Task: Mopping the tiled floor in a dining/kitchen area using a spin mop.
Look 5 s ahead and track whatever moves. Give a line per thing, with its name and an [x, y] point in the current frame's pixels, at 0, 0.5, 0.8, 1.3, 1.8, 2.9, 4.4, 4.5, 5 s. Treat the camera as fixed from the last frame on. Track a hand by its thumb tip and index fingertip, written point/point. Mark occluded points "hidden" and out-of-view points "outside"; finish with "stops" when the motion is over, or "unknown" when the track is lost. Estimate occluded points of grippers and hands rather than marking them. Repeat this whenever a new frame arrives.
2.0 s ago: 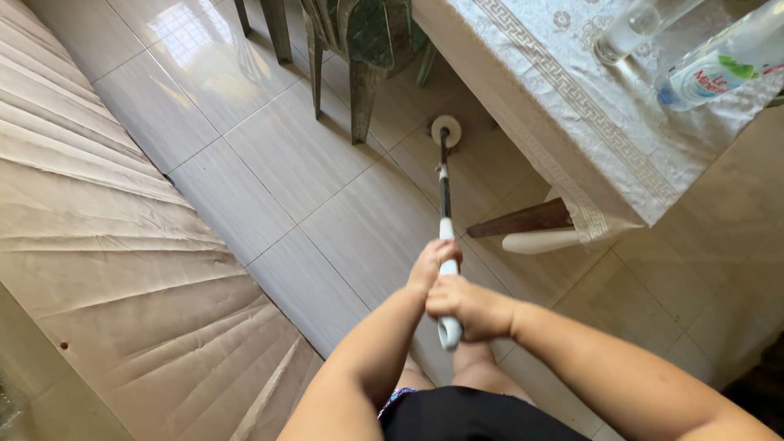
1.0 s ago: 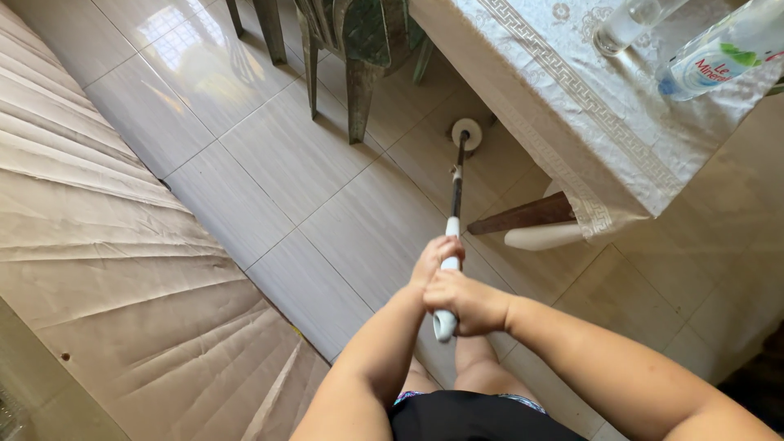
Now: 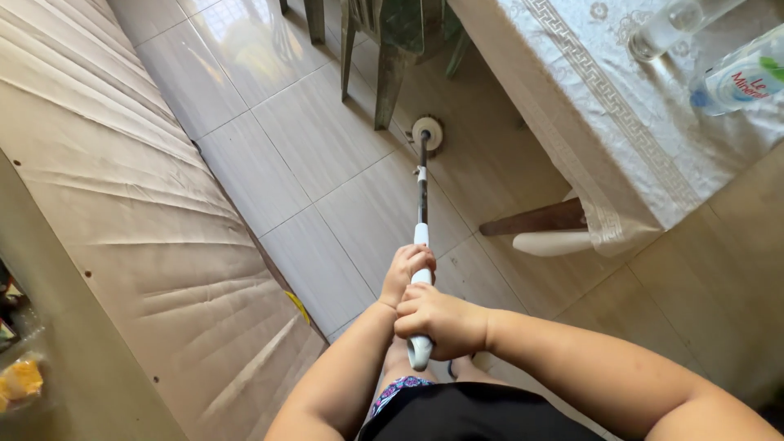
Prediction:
spin mop with white handle: [421, 223] [465, 219] [511, 285] [497, 146] [491, 232] [505, 157] [483, 243] [500, 218] [499, 315]
left hand: [431, 281]/[433, 274] [476, 245]/[474, 233] [552, 347]/[551, 329] [495, 184]/[500, 185] [504, 309]/[499, 300] [494, 191]/[491, 196] [465, 291]/[469, 285] [483, 256]/[485, 255] [502, 366]/[498, 359]
right hand: [420, 351]/[411, 342] [478, 303]/[482, 297] outside/[589, 428] [485, 232]/[495, 230] [475, 349]/[484, 349] [454, 194]/[460, 196] [437, 344]/[436, 337] [460, 308]/[460, 303] outside

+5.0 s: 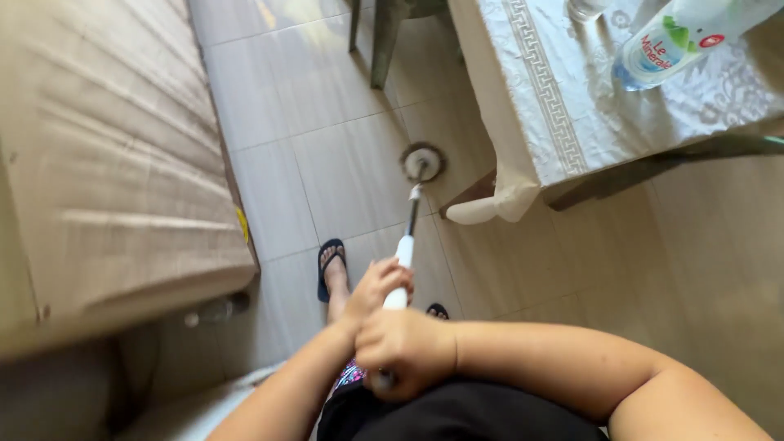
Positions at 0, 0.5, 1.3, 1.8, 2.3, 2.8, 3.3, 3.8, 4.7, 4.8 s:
spin mop with white handle: [408, 239] [397, 200] [354, 250] [401, 364] [375, 240] [440, 272] [501, 263] [495, 246] [401, 302] [391, 315]
left hand: [407, 296]/[406, 290] [407, 215]/[409, 214] [373, 253]/[380, 263] [446, 399]/[443, 394] [393, 248]/[395, 251] [457, 289]/[461, 297] [528, 289]/[524, 298] [503, 263]/[505, 260] [416, 301]/[426, 300] [406, 315]/[416, 314]
right hand: [379, 385]/[381, 374] [412, 300]/[415, 297] [374, 349]/[378, 343] outside [385, 347]/[385, 343] [468, 392]/[474, 386] [582, 397]/[583, 387] [563, 342]/[570, 340] [471, 393]/[467, 397] [463, 412]/[460, 413]

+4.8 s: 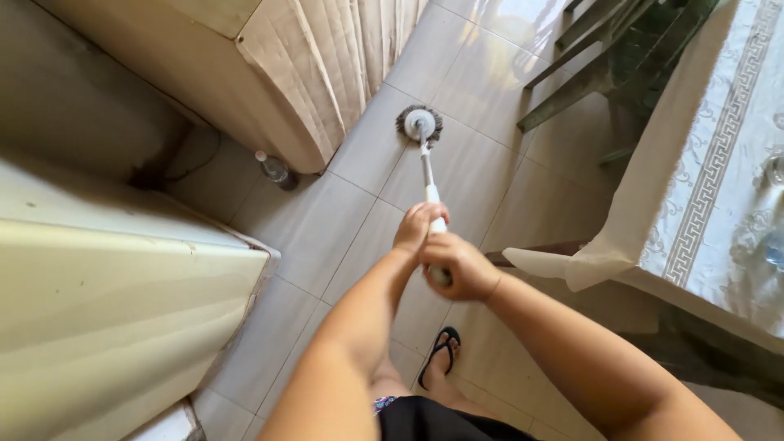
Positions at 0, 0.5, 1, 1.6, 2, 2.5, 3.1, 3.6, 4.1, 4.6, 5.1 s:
spin mop with white handle: [431, 186] [379, 209] [346, 207] [355, 167] [293, 262] [356, 151] [351, 199] [384, 168] [385, 202] [396, 164] [347, 151]
left hand: [435, 210]/[441, 221] [392, 236]/[398, 246] [352, 231]/[359, 254] [366, 185]/[370, 199] [319, 317]/[305, 310] [374, 189]/[370, 181] [357, 233]/[364, 232] [398, 208]/[402, 200] [399, 242]/[403, 238] [407, 206]/[390, 167] [375, 217]/[343, 189]
right hand: [429, 279]/[429, 272] [372, 311]/[370, 296] [338, 335]/[328, 318] [342, 251]/[340, 243] [253, 415]/[254, 397] [327, 229]/[323, 219] [354, 243]/[343, 259] [385, 235]/[392, 236] [389, 264]/[395, 242] [444, 200]/[432, 186] [326, 5]/[270, 69]

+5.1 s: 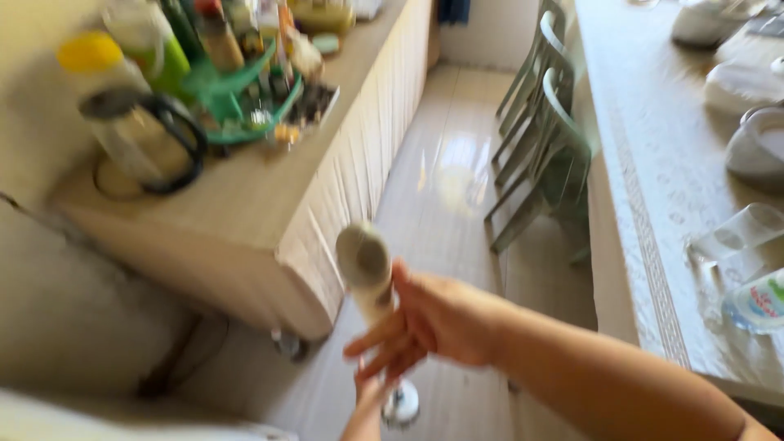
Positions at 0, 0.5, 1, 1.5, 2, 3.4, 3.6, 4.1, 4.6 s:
spin mop with white handle: [382, 325] [408, 349] [423, 376] [420, 367] [409, 361] [408, 358] [404, 326] [403, 366] [398, 361]
left hand: [403, 375]/[364, 351] [395, 373]/[383, 369] [424, 376]/[419, 318] [452, 413]/[453, 409] [430, 394]/[435, 398] [442, 397]/[439, 394] [435, 349]/[436, 347] [441, 406]/[430, 401] [427, 399]/[423, 396]
right hand: [407, 259]/[354, 296] [451, 280]/[397, 323] [466, 401]/[455, 414] outside outside/[434, 435] [447, 424]/[440, 430] [446, 374]/[437, 379] [438, 426]/outside [431, 420]/[423, 437]

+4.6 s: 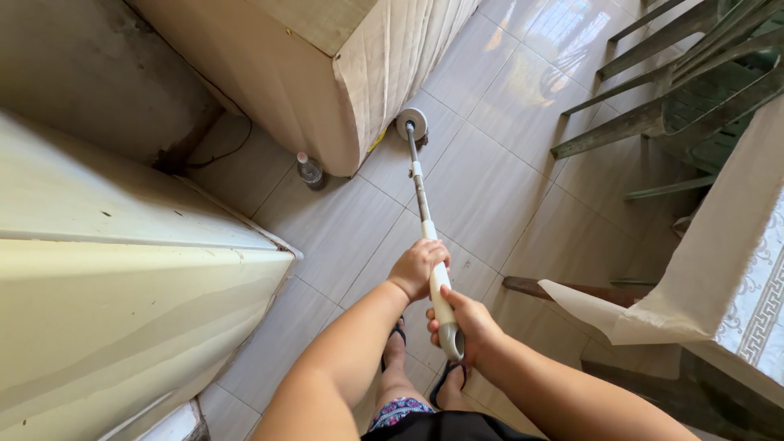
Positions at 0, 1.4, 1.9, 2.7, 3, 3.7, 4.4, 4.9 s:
spin mop with white handle: [428, 223] [429, 238] [425, 236] [482, 281] [513, 334] [570, 386] [572, 416] [569, 403]
left hand: [445, 267]/[443, 263] [440, 285]/[442, 282] [435, 285]/[439, 282] [494, 335]/[499, 332] [528, 382]/[532, 380] outside/[606, 439] outside outside
right hand: [446, 287]/[432, 297] [440, 308]/[429, 324] [438, 307]/[426, 323] [497, 360]/[488, 382] [536, 416]/[525, 432] outside outside outside

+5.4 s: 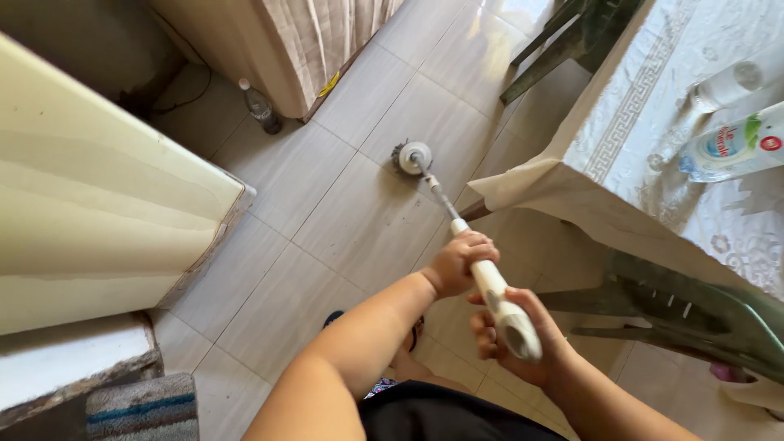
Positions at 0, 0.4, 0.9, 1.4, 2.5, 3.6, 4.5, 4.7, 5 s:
spin mop with white handle: [458, 224] [431, 194] [407, 83] [344, 75] [348, 105] [335, 169] [238, 158] [216, 131] [211, 147]
left hand: [484, 268]/[490, 259] [463, 250]/[460, 244] [415, 132]/[417, 141] [362, 127]/[363, 138] [372, 141]/[374, 148] [377, 190]/[384, 201] [296, 181]/[293, 185] [258, 151]/[266, 161] [262, 178]/[276, 194]
right hand: [511, 292]/[483, 290] [441, 289]/[451, 284] [383, 161]/[384, 154] [323, 158]/[326, 153] [357, 190]/[362, 181] [388, 251]/[396, 240] [286, 231]/[290, 220] [247, 203]/[251, 196] [253, 236]/[252, 227]

